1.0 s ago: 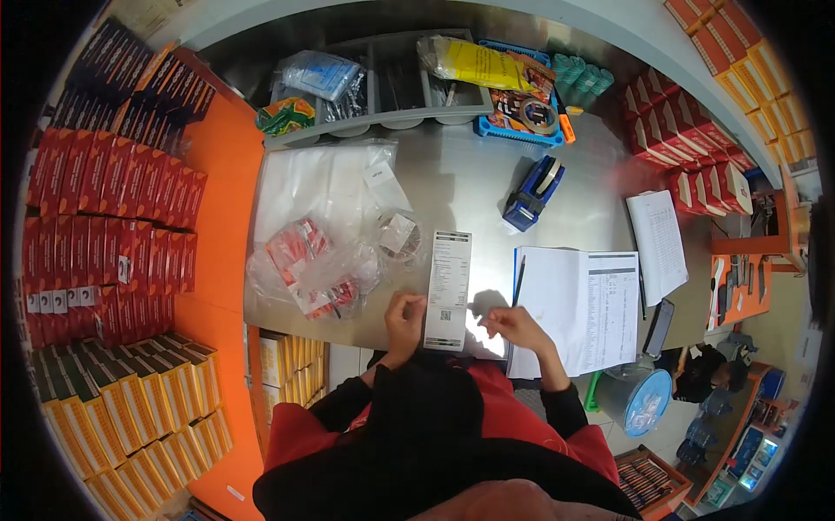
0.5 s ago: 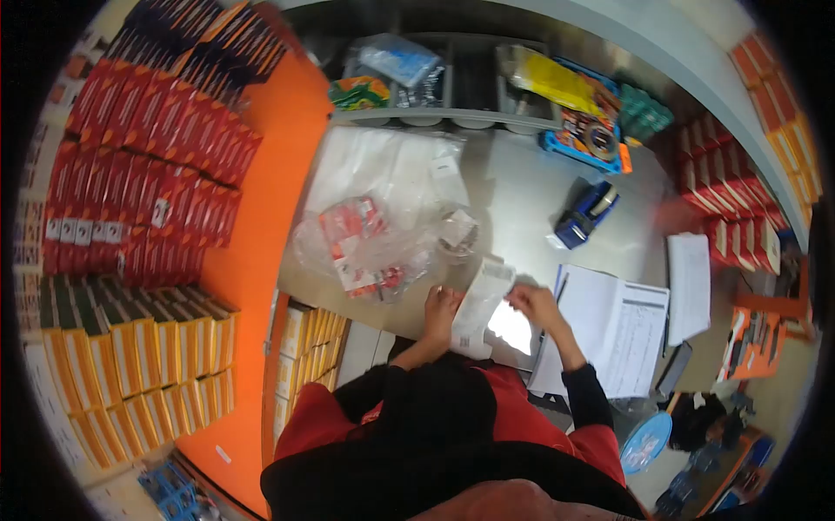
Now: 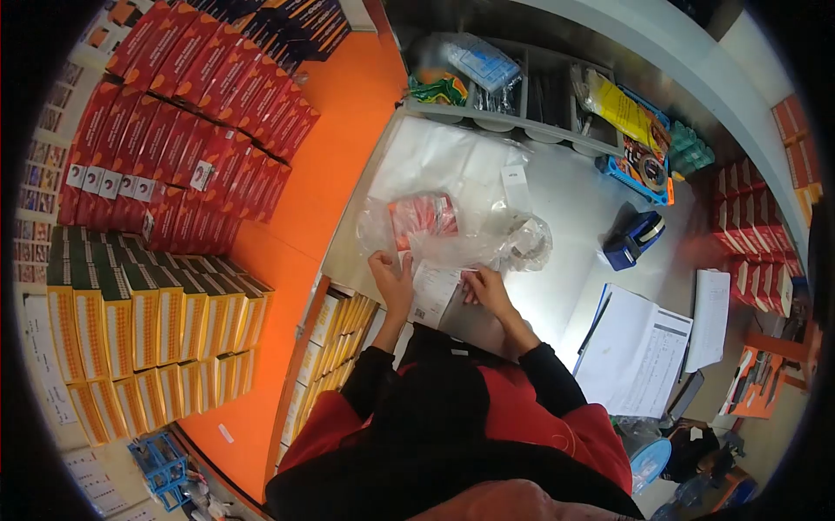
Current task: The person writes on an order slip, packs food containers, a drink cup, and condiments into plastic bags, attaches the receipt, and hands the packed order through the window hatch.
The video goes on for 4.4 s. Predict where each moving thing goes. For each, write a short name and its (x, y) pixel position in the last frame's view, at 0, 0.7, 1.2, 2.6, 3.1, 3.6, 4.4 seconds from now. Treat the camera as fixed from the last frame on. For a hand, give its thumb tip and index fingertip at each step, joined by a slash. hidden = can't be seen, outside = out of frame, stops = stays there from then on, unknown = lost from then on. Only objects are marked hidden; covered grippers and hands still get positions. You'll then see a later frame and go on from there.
white printed receipt: (433, 293) (444, 291) (470, 157) outside outside outside hidden
plastic bag with red food boxes: (420, 229) (430, 227) (489, 70) outside outside outside hidden
drink cup in clear plastic bag: (526, 241) (515, 247) (644, 103) outside outside outside hidden
left hand: (405, 254)/(390, 254) (424, 263)/(417, 244) (427, 99)/(447, 108) outside outside outside (661, 442)/(680, 424)
right hand: (463, 275)/(465, 279) (516, 229)/(513, 224) outside unknown

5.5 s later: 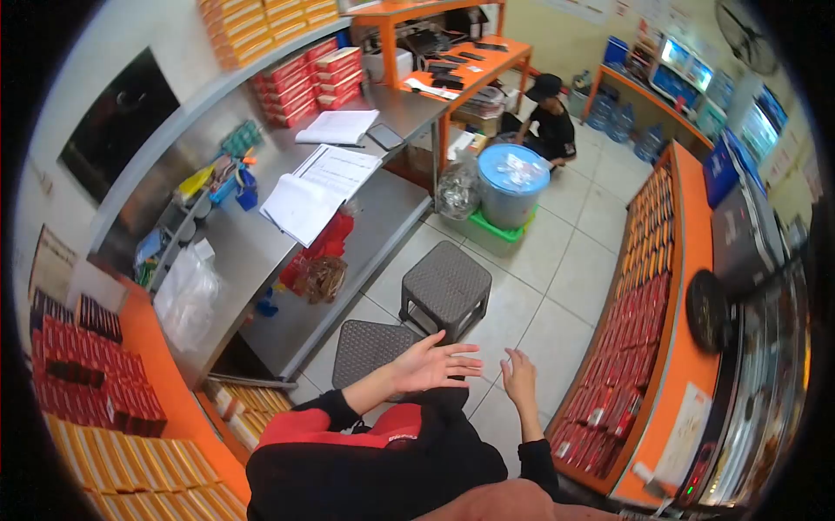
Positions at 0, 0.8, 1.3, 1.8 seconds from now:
left hand: (449, 334)/(480, 350) (387, 221)/(384, 221) (368, 148)/(356, 149) (366, 149)/(354, 150)
right hand: (504, 362)/(509, 351) (492, 257)/(490, 261) (457, 86)/(458, 81) (446, 89)/(445, 78)

